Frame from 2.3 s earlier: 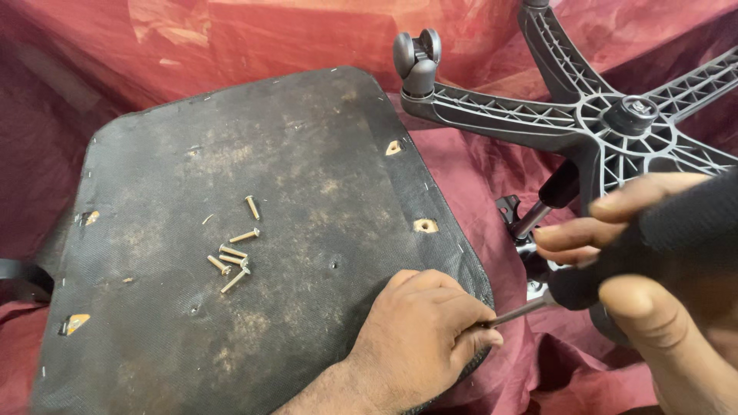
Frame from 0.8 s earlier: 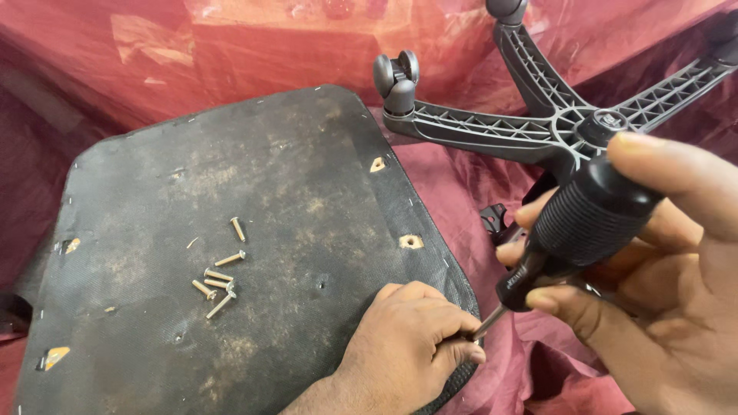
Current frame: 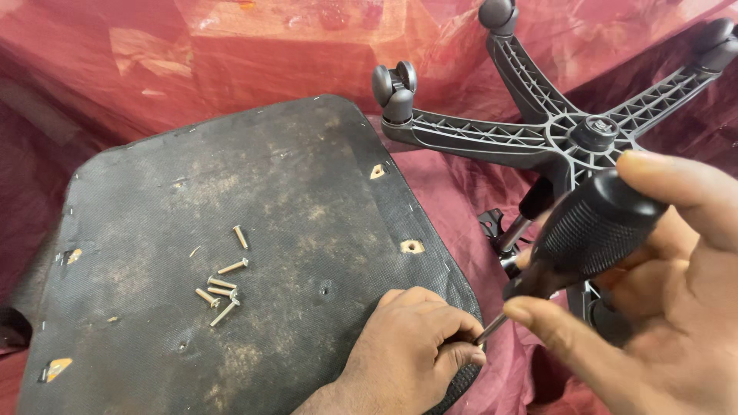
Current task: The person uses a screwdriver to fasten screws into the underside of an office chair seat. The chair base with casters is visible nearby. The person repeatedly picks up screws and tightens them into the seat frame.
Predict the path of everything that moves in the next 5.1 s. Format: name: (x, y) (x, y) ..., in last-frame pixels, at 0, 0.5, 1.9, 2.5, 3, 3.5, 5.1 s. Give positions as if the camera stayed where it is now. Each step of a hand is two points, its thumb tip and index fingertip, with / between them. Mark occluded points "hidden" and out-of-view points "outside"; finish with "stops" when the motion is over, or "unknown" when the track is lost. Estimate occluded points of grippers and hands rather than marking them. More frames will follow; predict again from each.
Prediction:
black-handled screwdriver: (573, 249) (572, 251) (602, 258) (597, 258) (579, 260) (585, 252) hidden
left hand: (482, 358)/(473, 339) (462, 350)/(480, 344) (488, 361)/(488, 339) (494, 377)/(494, 340) (488, 370)/(482, 343) (489, 371)/(485, 333) unknown
right hand: (521, 300)/(633, 159) (532, 293)/(632, 170) (539, 276)/(663, 179) (542, 281)/(671, 159) (520, 305)/(643, 178) (526, 293)/(644, 166) (556, 297)/(581, 250)

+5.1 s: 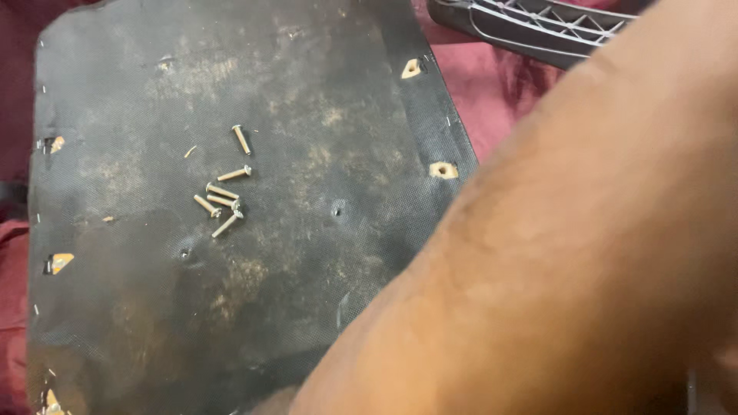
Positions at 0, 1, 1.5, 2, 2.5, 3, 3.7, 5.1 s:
black-handled screwdriver: hidden (652, 287) (650, 269) (656, 254) (652, 252) (657, 275) (655, 263) (651, 264)
metal screw: hidden (506, 286) (502, 279) (498, 278) (488, 274) hidden hidden (489, 276)
right hand: (651, 270)/(708, 215) (652, 275)/(669, 215) (667, 284)/(676, 222) (678, 280)/(682, 221) (676, 270)/(684, 218) (670, 248)/(657, 220) (664, 259)/(717, 206) (651, 252)/(706, 189)

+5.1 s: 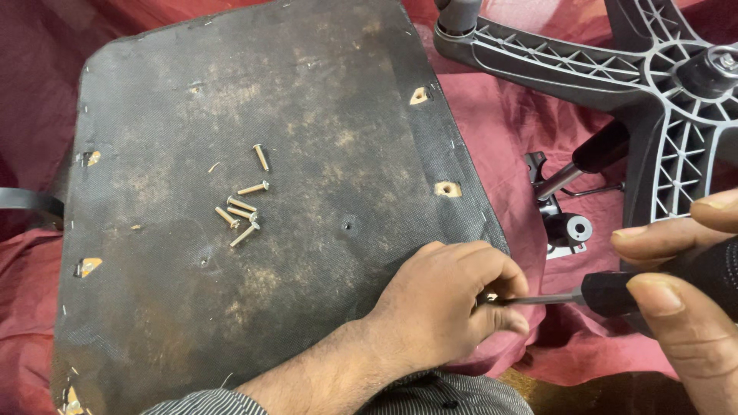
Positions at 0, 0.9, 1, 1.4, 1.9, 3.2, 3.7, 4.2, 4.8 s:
black-handled screwdriver: (646, 287) (661, 285) (661, 286) (662, 283) (668, 284) (673, 283) (668, 276) (669, 280) (673, 281)
metal screw: (491, 299) (505, 306) (506, 308) (507, 305) (498, 306) (495, 300) (498, 299) (492, 299) (498, 304)
left hand: (531, 330)/(519, 295) (528, 327)/(518, 306) (521, 321)/(519, 310) (521, 327)/(535, 306) (521, 321)/(526, 307) (509, 317)/(528, 295) (515, 307)/(525, 300) (524, 320)/(519, 294) (528, 326)/(538, 281)
right hand: (644, 275)/(691, 216) (636, 277)/(691, 216) (632, 280)/(690, 213) (630, 275)/(692, 209) (654, 280)/(714, 213) (657, 279)/(714, 218) (646, 276)/(731, 197) (645, 268)/(724, 200) (649, 271)/(723, 200)

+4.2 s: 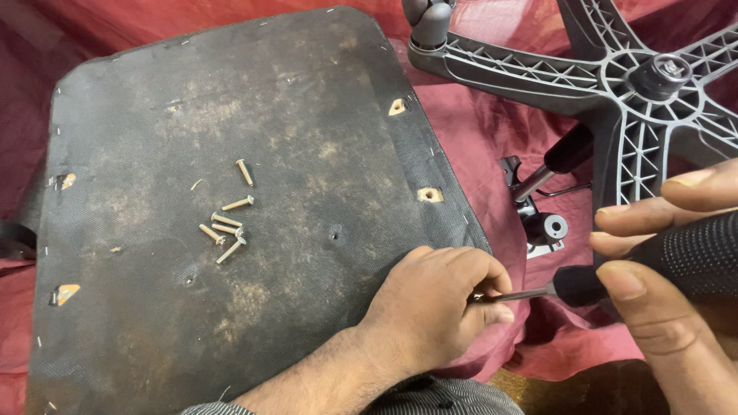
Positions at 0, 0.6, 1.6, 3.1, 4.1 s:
black-handled screwdriver: (637, 269) (640, 270) (639, 273) (655, 286) (655, 293)
left hand: (509, 317)/(503, 292) (513, 322)/(520, 279) (504, 329)/(507, 301) (496, 329)/(523, 287) (491, 317)/(510, 300)
right hand: (614, 259)/(678, 192) (618, 261)/(677, 192) (617, 269)/(668, 202) (643, 267)/(688, 210) (638, 282)/(682, 226)

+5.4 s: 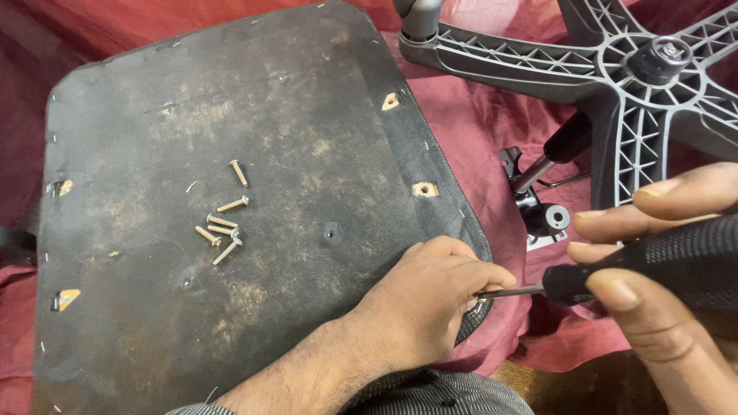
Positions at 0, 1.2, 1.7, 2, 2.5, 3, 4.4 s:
black-handled screwdriver: (628, 270) (623, 262) (623, 263) (620, 243) (617, 244) (616, 243) (612, 256)
left hand: (466, 305)/(510, 289) (484, 308)/(507, 291) stops
right hand: (601, 264)/(651, 201) (580, 274)/(620, 194) (567, 280)/(600, 214) (585, 283)/(627, 214) (588, 300)/(619, 242) (580, 291)/(618, 225) (603, 283)/(668, 220)

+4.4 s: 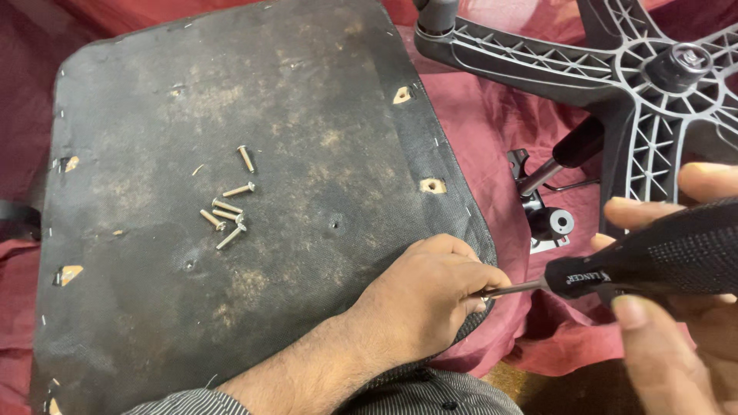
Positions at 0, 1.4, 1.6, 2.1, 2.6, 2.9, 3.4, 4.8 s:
black-handled screwdriver: (628, 263) (657, 245) (656, 239) (655, 248) (662, 246) (653, 245) (656, 257) (647, 263)
right hand: (618, 289)/(690, 229) (593, 284)/(729, 175) (614, 288)/(682, 204) (607, 290)/(716, 182) (591, 282)/(710, 182) (595, 280)/outside (602, 290)/outside (574, 287)/outside

